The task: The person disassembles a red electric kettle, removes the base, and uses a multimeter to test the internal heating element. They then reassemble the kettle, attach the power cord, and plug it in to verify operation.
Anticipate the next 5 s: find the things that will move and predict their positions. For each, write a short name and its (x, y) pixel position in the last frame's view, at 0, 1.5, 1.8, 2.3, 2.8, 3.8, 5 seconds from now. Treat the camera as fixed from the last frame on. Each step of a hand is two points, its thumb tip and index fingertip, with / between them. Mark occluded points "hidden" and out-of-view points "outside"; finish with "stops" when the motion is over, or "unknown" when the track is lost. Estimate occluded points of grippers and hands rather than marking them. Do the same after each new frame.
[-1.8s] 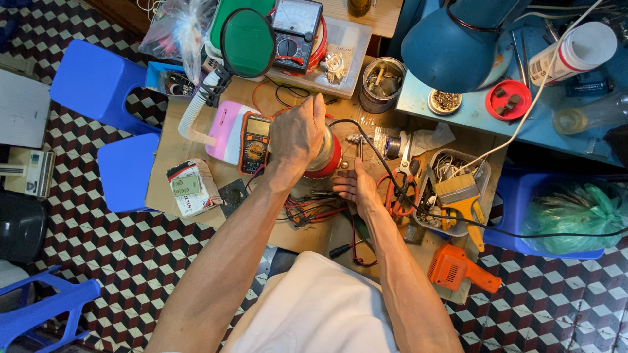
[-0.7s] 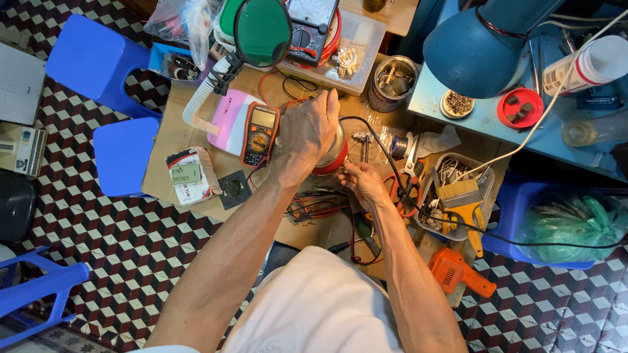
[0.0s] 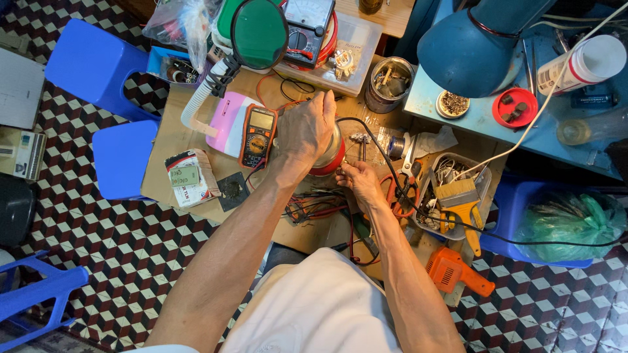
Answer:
left hand: (331, 94)/(326, 107) (332, 94)/(325, 108) (331, 94)/(326, 109) (330, 94)/(325, 108) (331, 94)/(324, 110) (330, 95)/(324, 109) (348, 151)/(356, 132)
right hand: (344, 162)/(341, 165) (350, 159)/(342, 161) (346, 159)/(340, 162) (343, 163)/(340, 165) (350, 156)/(342, 163) (350, 153)/(341, 158) (401, 263)/(400, 256)

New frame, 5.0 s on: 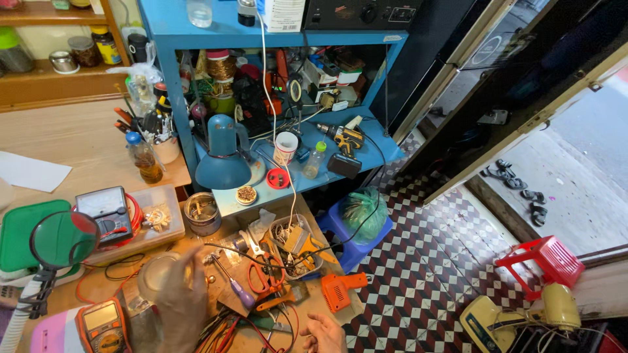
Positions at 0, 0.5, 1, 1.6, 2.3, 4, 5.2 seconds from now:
black power cord with plug: (329, 247) (329, 247) (329, 247) (329, 247) (350, 222) (345, 171) (211, 314)
left hand: (198, 264)/(195, 249) (340, 301)/(338, 298) (388, 304)/(384, 289) (385, 227)/(380, 219) (350, 142)/(344, 130) (314, 310)/(298, 308) outside
right hand: (310, 318)/(308, 315) (370, 294)/(356, 297) (447, 280)/(432, 285) (409, 214)/(400, 220) (351, 144)/(354, 145) (400, 140)/(394, 138) (247, 335)/(239, 347)

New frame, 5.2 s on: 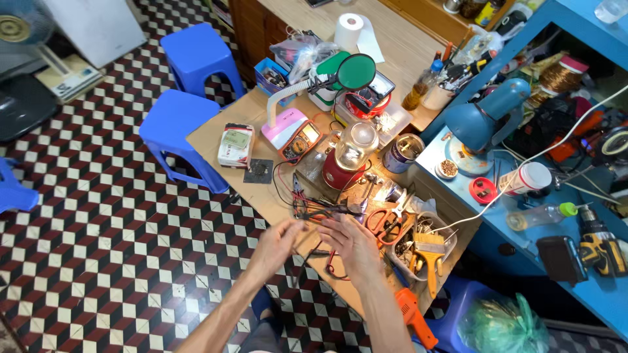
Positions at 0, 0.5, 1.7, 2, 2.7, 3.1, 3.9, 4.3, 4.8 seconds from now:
black power cord with plug: (329, 208) (313, 193) (359, 214) (327, 223) (314, 183) (357, 179) (376, 200) stops
left hand: (301, 223)/(303, 233) (313, 186)/(315, 183) (352, 140)/(353, 144) (352, 144)/(359, 146) (305, 189)/(311, 186) (319, 192)/(323, 192) (373, 194)/(378, 201) (376, 192)/(379, 203) (376, 190)/(381, 200)
right hand: (348, 218)/(336, 218) (313, 194)/(321, 165) (356, 219)/(347, 221) (313, 229)/(315, 237) (308, 181)/(314, 173) (362, 181)/(364, 184) (373, 197)/(372, 199) stops

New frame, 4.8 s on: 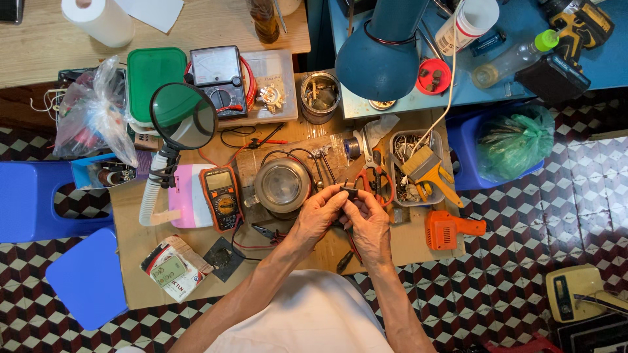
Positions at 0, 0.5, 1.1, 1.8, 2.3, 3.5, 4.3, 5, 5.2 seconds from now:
black power cord with plug: (349, 193) (335, 195) (282, 212) (293, 229) (334, 205) (336, 154) (348, 156) (350, 148) (349, 153)
pliers with red and black handles: (272, 234) (272, 234) hidden hidden hidden (382, 196) (382, 184) (376, 193) (372, 197)
left hand: (342, 193)/(354, 189) (328, 195)/(339, 197) (284, 225)/(289, 211) (295, 240)/(298, 227) (340, 215)/(341, 195) (337, 153)/(351, 152) (332, 137)/(363, 161) (337, 141)/(361, 166) (339, 147)/(359, 165)
right hand: (345, 201)/(345, 192) (400, 210)/(403, 195) (311, 259)/(312, 244) (259, 233)/(256, 223) (273, 246)/(273, 238) (373, 205)/(356, 207) (379, 192)/(359, 197) (375, 199)/(352, 204) (373, 201)/(350, 207)

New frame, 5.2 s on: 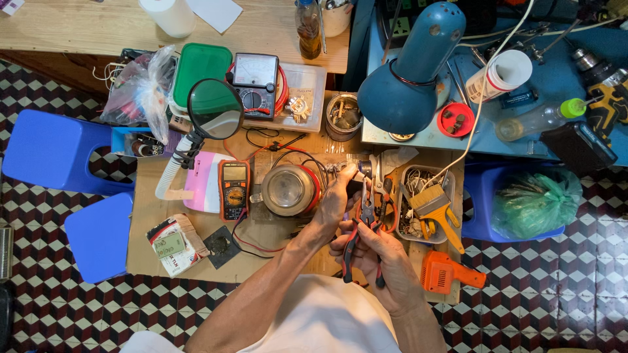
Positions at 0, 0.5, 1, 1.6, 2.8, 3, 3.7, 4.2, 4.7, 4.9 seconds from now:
black power cord with plug: (358, 175) (349, 188) (350, 187) (348, 189) (350, 197) (350, 198) (352, 197) (358, 190) (350, 182) (349, 183)
pliers with red and black handles: (366, 220) (360, 220) (361, 219) (358, 221) (356, 234) (357, 234) (358, 234) (364, 225) (376, 230) (380, 229)
left hand: (349, 167)/(365, 187) (363, 215)/(354, 179) (357, 193)/(361, 171) (346, 173)/(362, 198) (368, 198)/(357, 208) (369, 199)/(361, 208) (368, 199)/(358, 209) (353, 178)/(367, 188) (339, 162)/(359, 173) (340, 163)/(359, 175)
right hand: (369, 225)/(346, 226) (363, 225)/(341, 227) (365, 222)/(342, 227) (363, 225)/(341, 231) (360, 231)/(346, 244) (360, 231)/(347, 244) (360, 231)/(347, 243) (364, 225)/(350, 235) (378, 228)/(354, 228) (384, 227)/(358, 229)

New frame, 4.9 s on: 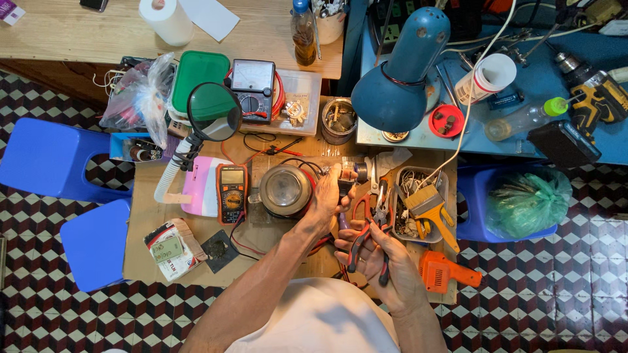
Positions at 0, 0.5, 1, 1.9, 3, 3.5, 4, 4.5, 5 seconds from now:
pliers with red and black handles: (377, 227) (356, 221) (351, 213) (343, 216) (343, 211) (341, 209) (340, 211) (341, 211) (346, 218)
left hand: (336, 165)/(355, 177) (339, 165)/(356, 185) (338, 167)/(351, 185) (336, 168)/(354, 185) (342, 168)/(358, 186) (341, 167)/(355, 185) (338, 166)/(348, 195) (342, 164)/(351, 192) (331, 156)/(358, 181)
right hand: (380, 224)/(355, 227) (359, 219)/(340, 219) (357, 210)/(342, 212) (344, 217)/(325, 228) (343, 210)/(329, 221) (343, 209)/(328, 221) (343, 208)/(326, 222) (345, 208)/(327, 218) (350, 218)/(332, 227)

